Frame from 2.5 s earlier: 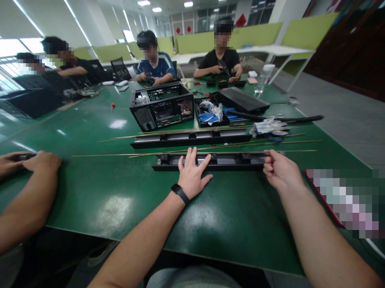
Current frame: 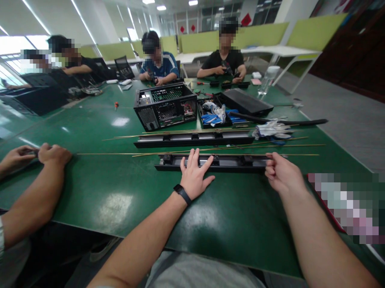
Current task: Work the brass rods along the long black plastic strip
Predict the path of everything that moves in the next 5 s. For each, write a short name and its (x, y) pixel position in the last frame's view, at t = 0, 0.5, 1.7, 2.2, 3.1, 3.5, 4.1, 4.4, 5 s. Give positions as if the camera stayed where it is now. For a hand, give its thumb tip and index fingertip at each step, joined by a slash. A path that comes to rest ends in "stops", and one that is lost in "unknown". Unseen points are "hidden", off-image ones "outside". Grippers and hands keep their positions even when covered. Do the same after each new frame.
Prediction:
long thin brass rod: (203, 154) (201, 155) (201, 155) (200, 155) (194, 156) (188, 156) (185, 156) (183, 156) (179, 156)
right hand: (268, 148)/(268, 154) (268, 148)/(268, 154) (269, 151)/(267, 154) (264, 151)/(265, 155) (258, 150)/(260, 155) (260, 149)/(262, 155) (256, 151)/(260, 156) stops

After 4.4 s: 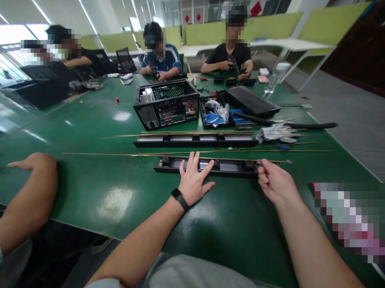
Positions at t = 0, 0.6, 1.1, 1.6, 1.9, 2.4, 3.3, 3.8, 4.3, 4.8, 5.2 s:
long thin brass rod: (183, 157) (178, 158) (176, 158) (174, 157) (173, 157) (173, 158) (172, 157) (173, 156) (179, 157) (180, 157) (184, 157)
right hand: (257, 154)/(261, 161) (257, 154)/(262, 162) (257, 154)/(261, 162) (257, 155)/(262, 162) (258, 153)/(261, 161) (257, 154)/(261, 163) (262, 159)/(264, 164) (259, 160)/(262, 162) (270, 159)/(269, 161) (266, 155)/(267, 160) (267, 156)/(268, 160)

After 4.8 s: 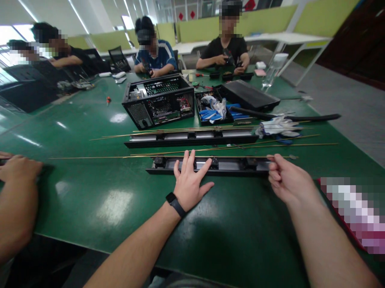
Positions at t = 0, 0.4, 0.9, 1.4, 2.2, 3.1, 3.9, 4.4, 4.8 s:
long thin brass rod: (176, 157) (180, 156) (184, 157) (185, 157) (189, 157) (191, 157) (194, 157) (197, 157) (202, 157)
right hand: (268, 151)/(270, 156) (270, 152)/(271, 156) (274, 150)/(276, 157) (271, 152)/(272, 156) (272, 155)/(274, 156) (272, 154)/(274, 156) (278, 156)/(277, 157) stops

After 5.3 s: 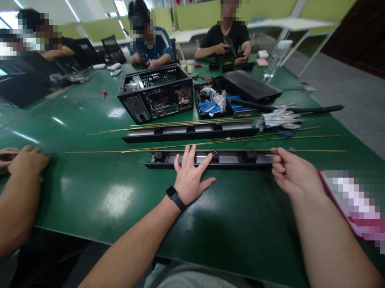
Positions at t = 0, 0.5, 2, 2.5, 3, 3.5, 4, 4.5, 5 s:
long thin brass rod: (206, 150) (211, 151) (222, 150) (224, 150) (226, 150) (230, 150) (233, 150) (235, 150) (239, 150)
right hand: (275, 150)/(274, 150) (271, 145)/(275, 149) (272, 148)/(273, 150) (271, 148)/(270, 149) (272, 150)/(272, 150) (274, 150)/(273, 150) (273, 146)/(274, 149) (267, 147)/(271, 150) (267, 144)/(270, 150)

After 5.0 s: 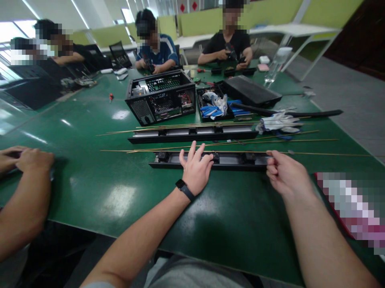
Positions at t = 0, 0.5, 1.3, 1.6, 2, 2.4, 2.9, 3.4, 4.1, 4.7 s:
left hand: (208, 161)/(212, 160) (211, 160)/(215, 160) (213, 173)/(216, 156) stops
right hand: (265, 146)/(269, 152) (264, 145)/(268, 152) (266, 148)/(269, 152) (269, 152)/(269, 152) (267, 148)/(270, 152) (268, 151)/(269, 152) (269, 150)/(270, 152) (271, 150)/(272, 152) (273, 149)/(274, 152) (270, 148)/(273, 151)

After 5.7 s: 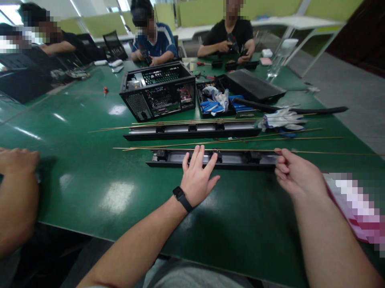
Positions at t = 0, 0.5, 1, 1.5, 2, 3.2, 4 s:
long thin brass rod: (250, 150) (254, 151) (256, 150) (258, 151) (261, 151) (265, 150) (268, 151)

